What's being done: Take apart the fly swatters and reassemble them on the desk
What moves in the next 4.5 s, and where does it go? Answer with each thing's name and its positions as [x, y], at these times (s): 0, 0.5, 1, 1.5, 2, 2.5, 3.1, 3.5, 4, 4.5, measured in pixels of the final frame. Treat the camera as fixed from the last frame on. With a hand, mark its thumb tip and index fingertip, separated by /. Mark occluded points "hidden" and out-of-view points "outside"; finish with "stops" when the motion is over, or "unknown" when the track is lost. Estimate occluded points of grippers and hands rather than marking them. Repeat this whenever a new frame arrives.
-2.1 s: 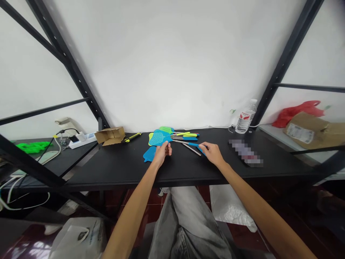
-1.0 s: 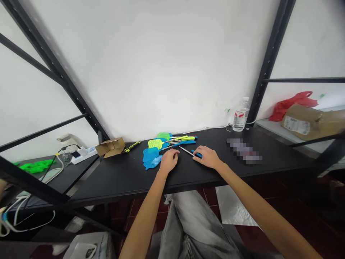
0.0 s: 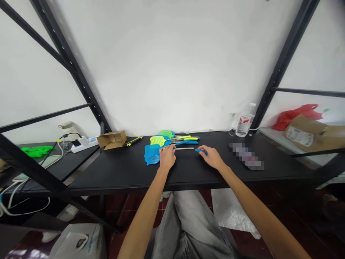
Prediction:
left hand: [176, 151]/[177, 150] [177, 152]/[178, 150] [178, 152]/[180, 151] [180, 153]/[183, 153] [175, 149]/[179, 149] [177, 150]/[180, 150] [178, 151]/[181, 151] [180, 153]/[183, 151] [180, 153]/[182, 154] [184, 155]/[185, 154]
right hand: [201, 152]/[198, 150] [201, 153]/[198, 151] [201, 154]/[198, 152] [200, 155]/[196, 151] [205, 148]/[203, 144] [203, 149]/[200, 148] [202, 150]/[201, 153] [202, 150]/[201, 150] [201, 150]/[203, 157] [197, 155]/[198, 157]

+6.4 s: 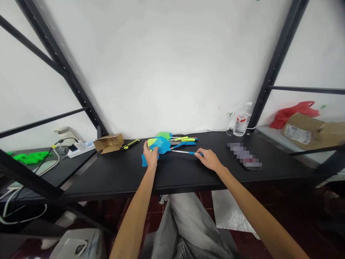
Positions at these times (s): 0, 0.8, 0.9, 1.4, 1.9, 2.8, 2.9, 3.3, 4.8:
blue fly swatter: [174, 150] [173, 149] [174, 148] [174, 150] [175, 149] [164, 147] stops
left hand: [158, 147]/[147, 141] [158, 147]/[155, 143] [159, 147]/[155, 143] [158, 147]/[154, 142] [158, 147]/[154, 140] [157, 146]/[158, 145] [159, 146]/[161, 144] stops
right hand: [196, 154]/[197, 156] [196, 154]/[197, 155] [196, 153]/[197, 154] [197, 154]/[197, 155] [197, 154]/[197, 154] [184, 150]/[184, 149] stops

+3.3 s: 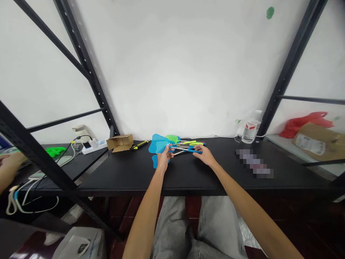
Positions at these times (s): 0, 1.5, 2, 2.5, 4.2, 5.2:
bunch of colorful fly swatters: [179, 145] [179, 145] [179, 145] [179, 145] [179, 145] [163, 153]
green fly swatter: [175, 138] [175, 138] [175, 138] [175, 138] [175, 138] [169, 146]
left hand: [169, 145]/[171, 145] [169, 145]/[171, 144] [168, 145]/[170, 144] [171, 146]/[175, 145] [183, 160]/[184, 161] [172, 154]/[173, 153]
right hand: [195, 153]/[194, 149] [193, 153]/[193, 149] [195, 151]/[194, 152] [197, 148]/[197, 155] [186, 151]/[187, 141] [175, 165]/[175, 158]

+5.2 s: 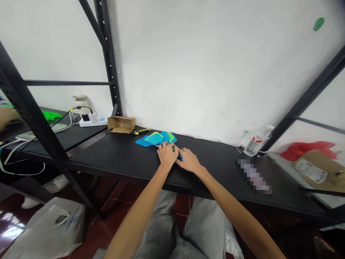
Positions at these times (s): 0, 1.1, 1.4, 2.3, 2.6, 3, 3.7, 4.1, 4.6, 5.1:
bunch of colorful fly swatters: [164, 145] [158, 150] [155, 150] [152, 148] stops
green fly swatter: [171, 139] [168, 142] [168, 143] [167, 143] [179, 134] [201, 148] [200, 150] [198, 148] [201, 149] [203, 149]
left hand: [175, 147]/[175, 147] [172, 161]/[166, 146] [161, 162]/[162, 148] [157, 147]/[155, 149] [173, 143]/[170, 140] [196, 154]/[194, 152] [185, 153]/[183, 154] [182, 151]/[181, 151] [187, 153]/[186, 152] [182, 150]/[182, 149]
right hand: [176, 159]/[177, 153] [188, 151]/[187, 148] [193, 152]/[190, 150] [193, 151]/[190, 152] [194, 149]/[190, 150] [204, 144]/[197, 146] [208, 144]/[206, 147] [210, 143]/[205, 145] [197, 146]/[191, 150] [213, 143]/[206, 148]

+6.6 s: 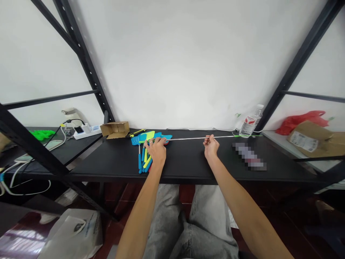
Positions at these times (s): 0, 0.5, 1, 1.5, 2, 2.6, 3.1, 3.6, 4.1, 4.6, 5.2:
green fly swatter: [201, 138] [201, 139] [204, 139] [197, 139] [196, 138] [195, 137] [190, 137] [199, 137] [185, 142] [205, 145] [208, 143]
left hand: [163, 142]/[167, 139] [166, 142]/[168, 140] [172, 143]/[173, 143] [181, 146]/[181, 145] [179, 146]/[179, 144] [178, 145]/[178, 143] [179, 145]/[180, 144] [185, 148]/[183, 145] [191, 155]/[189, 156] [183, 151]/[184, 152] [158, 148]/[157, 146]
right hand: [213, 132]/[207, 137] [216, 132]/[210, 137] [212, 132]/[207, 137] [188, 141]/[182, 144] [189, 140]/[186, 143] [206, 133]/[200, 136] [200, 134]/[202, 142] [205, 132]/[204, 139] [189, 146]/[188, 143] [213, 147]/[212, 144] [216, 143]/[214, 143]

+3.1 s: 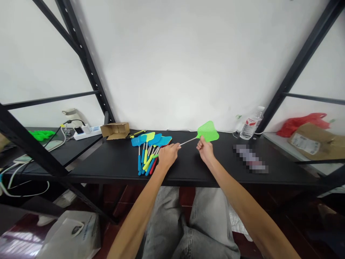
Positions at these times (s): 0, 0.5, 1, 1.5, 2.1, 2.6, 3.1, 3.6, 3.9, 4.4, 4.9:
green fly swatter: [192, 140] [201, 139] [186, 144] [206, 147] [209, 146] [224, 145] stops
blue fly swatter: hidden hidden hidden [159, 147] [155, 146] [155, 146] [183, 138] [189, 145] [191, 145] [193, 145] [195, 144]
left hand: [180, 147]/[180, 145] [185, 150]/[184, 147] [192, 157]/[190, 157] [183, 153]/[184, 153] [158, 150]/[157, 148] [155, 148]/[155, 150] [182, 142]/[183, 138] [191, 146]/[189, 145] [190, 147]/[188, 146] [184, 150]/[183, 148] [183, 151]/[182, 150]
right hand: [201, 135]/[202, 144] [206, 134]/[205, 140] [190, 148]/[189, 145] [214, 149]/[213, 146] [217, 145]/[215, 145] [216, 144]/[214, 144] [196, 140]/[192, 142] [192, 142]/[192, 144] [195, 140]/[194, 142] [204, 137]/[202, 139] [208, 136]/[205, 138]

